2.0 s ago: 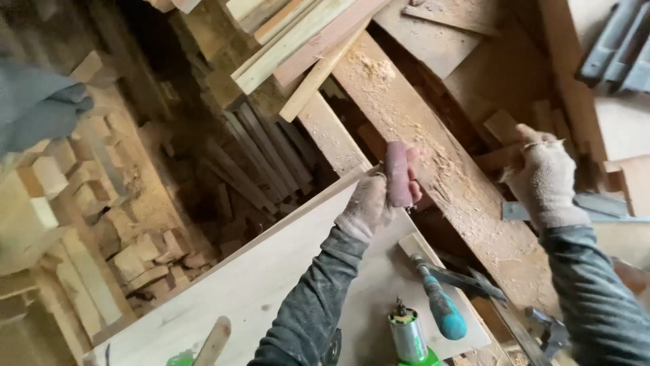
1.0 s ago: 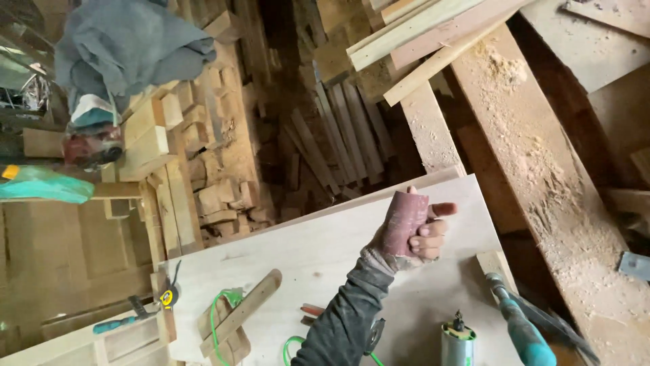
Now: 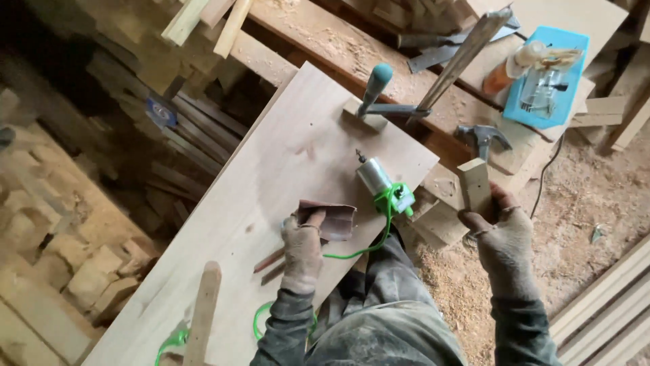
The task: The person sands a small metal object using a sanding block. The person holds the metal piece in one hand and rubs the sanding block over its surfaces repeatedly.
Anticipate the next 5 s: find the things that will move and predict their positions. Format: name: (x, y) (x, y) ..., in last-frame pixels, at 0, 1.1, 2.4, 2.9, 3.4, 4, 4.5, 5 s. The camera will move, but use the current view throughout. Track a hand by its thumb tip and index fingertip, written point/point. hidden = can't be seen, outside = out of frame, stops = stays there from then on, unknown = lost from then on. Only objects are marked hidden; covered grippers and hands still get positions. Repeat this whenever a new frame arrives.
reddish-brown sandpaper: (329, 220) (334, 296) (467, 341) outside outside outside outside outside
small wooden block: (476, 189) (334, 285) hidden outside outside outside outside outside
blue-grey metal router base: (311, 229) (311, 229) (313, 227) (372, 355) outside outside outside outside
left hand: (321, 209)/(317, 213) (331, 312)/(339, 284) (331, 238)/(306, 199) (367, 324)/(388, 319) outside outside outside outside
right hand: (461, 216)/(481, 176) (350, 310)/(340, 291) (465, 348)/(467, 335) outside outside outside outside outside

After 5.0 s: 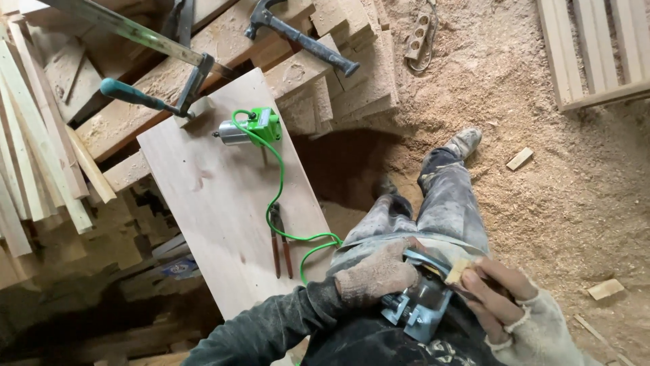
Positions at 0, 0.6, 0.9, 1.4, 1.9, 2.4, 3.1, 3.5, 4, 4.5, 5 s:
reddish-brown sandpaper: (462, 286) (510, 222) (442, 107) (358, 73) (376, 52) (367, 53) (350, 11) (323, 14) (304, 17) stops
small wooden block: (459, 271) (504, 196) hidden hidden hidden hidden (342, 1) (318, 7) (301, 5) stops
blue-grey metal router base: (421, 295) (398, 229) (343, 160) (327, 83) (348, 56) (327, 66) (325, 50) (320, 37) (324, 39) (327, 45) (323, 40)
left hand: (420, 268)/(423, 257) (391, 233)/(391, 201) (336, 152)/(338, 126) (317, 61)/(310, 58) (340, 44)/(340, 47) (315, 53)/(318, 51) (329, 67)/(315, 31) (329, 56)/(314, 23) (329, 57)/(320, 33) (326, 57)/(320, 31) (325, 40)/(320, 31)
right hand: (482, 296)/(474, 263) (513, 219)/(512, 198) (449, 94)/(448, 86) (359, 63)/(360, 54) (374, 39)/(375, 31) (360, 54)/(363, 42) (347, 18)/outside (326, 22)/(320, 4) (307, 21)/(297, 7) (309, 18)/(300, 4) (307, 19)/(293, 4)

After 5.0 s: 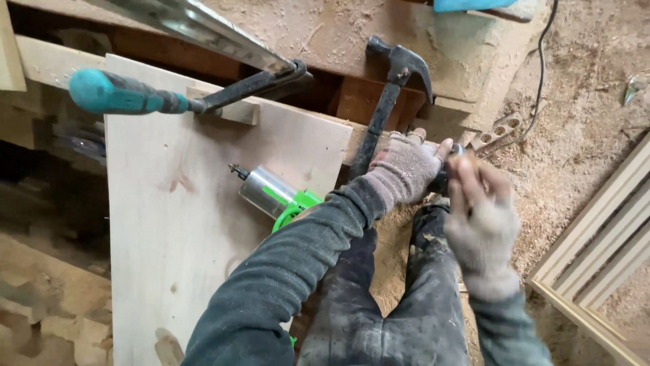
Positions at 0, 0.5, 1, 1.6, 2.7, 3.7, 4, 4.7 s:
reddish-brown sandpaper: (455, 173) (491, 177) (449, 162) (457, 180) (451, 169) (445, 154) (496, 151) (467, 170)
small wooden block: (464, 161) (492, 159) (458, 148) (464, 164) (458, 156) (445, 142) (493, 135) (472, 154)
blue-grey metal router base: (441, 175) (443, 179) (440, 177) (442, 171) (437, 190) (444, 190) (447, 174) (448, 160)
left hand: (442, 175)/(444, 150) (432, 155)/(429, 154) (437, 158)/(430, 151) (431, 167)/(440, 150) (439, 177)/(435, 158) (428, 175)/(437, 160) (434, 163)/(434, 149) (431, 151)/(438, 135)
right hand: (455, 168)/(461, 148) (488, 168)/(494, 154) (451, 164)/(455, 148) (457, 183)/(460, 164) (449, 176)/(457, 157) (447, 147)/(449, 139) (489, 144)/(493, 137) (468, 179)/(477, 161)

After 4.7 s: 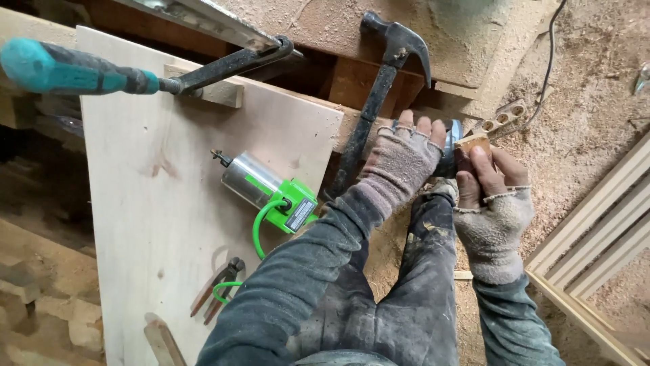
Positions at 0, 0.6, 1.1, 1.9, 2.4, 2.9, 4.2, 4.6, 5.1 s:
reddish-brown sandpaper: (466, 163) (460, 157) (457, 115) (515, 123) (474, 144) (474, 122) (481, 114) (494, 146) (502, 158)
small wooden block: (472, 145) (467, 144) (464, 99) (519, 88) (473, 126) (469, 101) (482, 96) (495, 120) (504, 132)
blue-grey metal router base: (447, 150) (454, 138) (439, 161) (446, 144) (438, 155) (445, 155) (446, 154) (448, 149) (443, 148)
left hand: (429, 140)/(437, 123) (439, 145)/(432, 141) (436, 137)/(434, 140) (423, 153)/(428, 143) (420, 153)/(427, 143) (440, 143)/(427, 151) (428, 152)/(433, 146) (421, 175)/(451, 122) (418, 163)/(443, 122)
right hand: (466, 173)/(478, 153) (450, 161)/(463, 140) (459, 127)/(470, 104) (518, 119)/(519, 97) (485, 135)/(489, 111) (476, 119)/(481, 102) (481, 128)/(492, 104) (501, 148)/(511, 123) (500, 162)/(516, 134)

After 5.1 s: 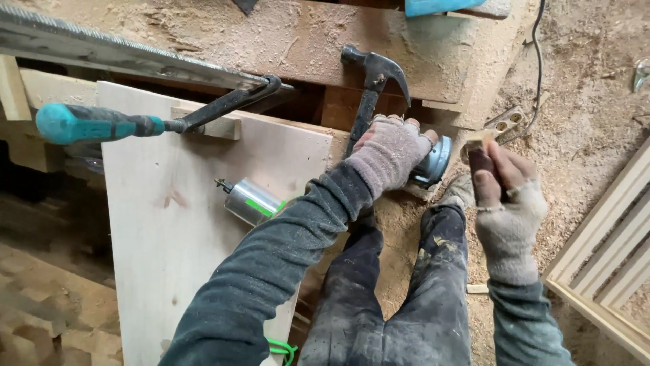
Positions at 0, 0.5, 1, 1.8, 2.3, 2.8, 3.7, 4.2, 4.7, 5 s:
reddish-brown sandpaper: (480, 168) (475, 198) (450, 170) (472, 185) (449, 176) (454, 180) (430, 125) (428, 150) (440, 180) (439, 136)
small wooden block: (479, 143) (480, 184) (456, 154) (481, 150) hidden hidden (426, 114) hidden hidden hidden
blue-grey metal router base: (431, 162) (435, 170) (431, 165) (434, 175) (431, 177) (434, 180) (431, 180) (428, 198) (431, 185) (431, 186)
left hand: (408, 177)/(428, 137) (440, 205)/(419, 154) (424, 193)/(423, 159) (431, 202)/(420, 163) (427, 202)/(417, 170) (430, 200)/(418, 175) (424, 199)/(412, 187) (424, 183)/(414, 184) (430, 176)/(415, 184) (421, 179)/(415, 183)
right hand: (480, 171)/(490, 145) (469, 211)/(491, 190) (443, 178)/(455, 156) (481, 171)/(493, 135) (447, 171)/(455, 155) (445, 173)/(450, 158) (433, 129)/(436, 116) (431, 158)/(434, 142) (431, 176)/(431, 161) (440, 130)/(440, 117)

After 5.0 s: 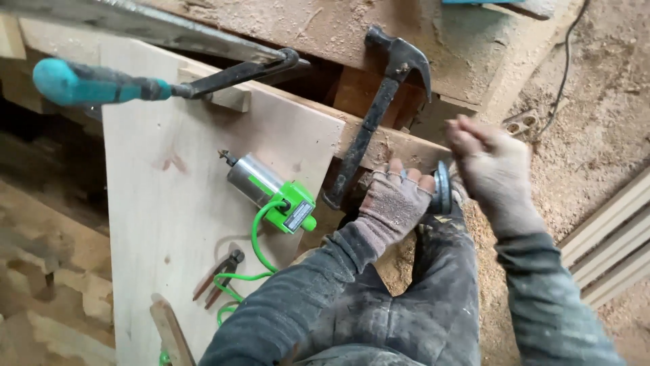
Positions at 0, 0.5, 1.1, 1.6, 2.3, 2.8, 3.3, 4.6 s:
reddish-brown sandpaper: (455, 140) (495, 210) (446, 150) (444, 166) (483, 174) (444, 174) (495, 179) (519, 241)
small wooden block: hidden hidden (454, 135) (453, 152) (481, 157) (455, 160) (499, 145) (513, 214)
blue-grey metal router base: (438, 189) (439, 178) (428, 182) (430, 188) (437, 186) (434, 189) (435, 175) (438, 263)
left hand: (428, 181)/(422, 184) (433, 212)/(425, 160) (413, 188)/(416, 166) (426, 171)/(425, 163) (421, 174)/(424, 159) (424, 183)/(424, 171) (426, 175)/(418, 159) (420, 272)/(438, 246)
right hand: (457, 134)/(459, 120) (505, 199)/(519, 181) (444, 155)/(455, 134) (441, 172)/(449, 153) (476, 168)/(477, 169) (443, 181)/(445, 166) (504, 165)/(514, 142) (526, 245)/(527, 216)

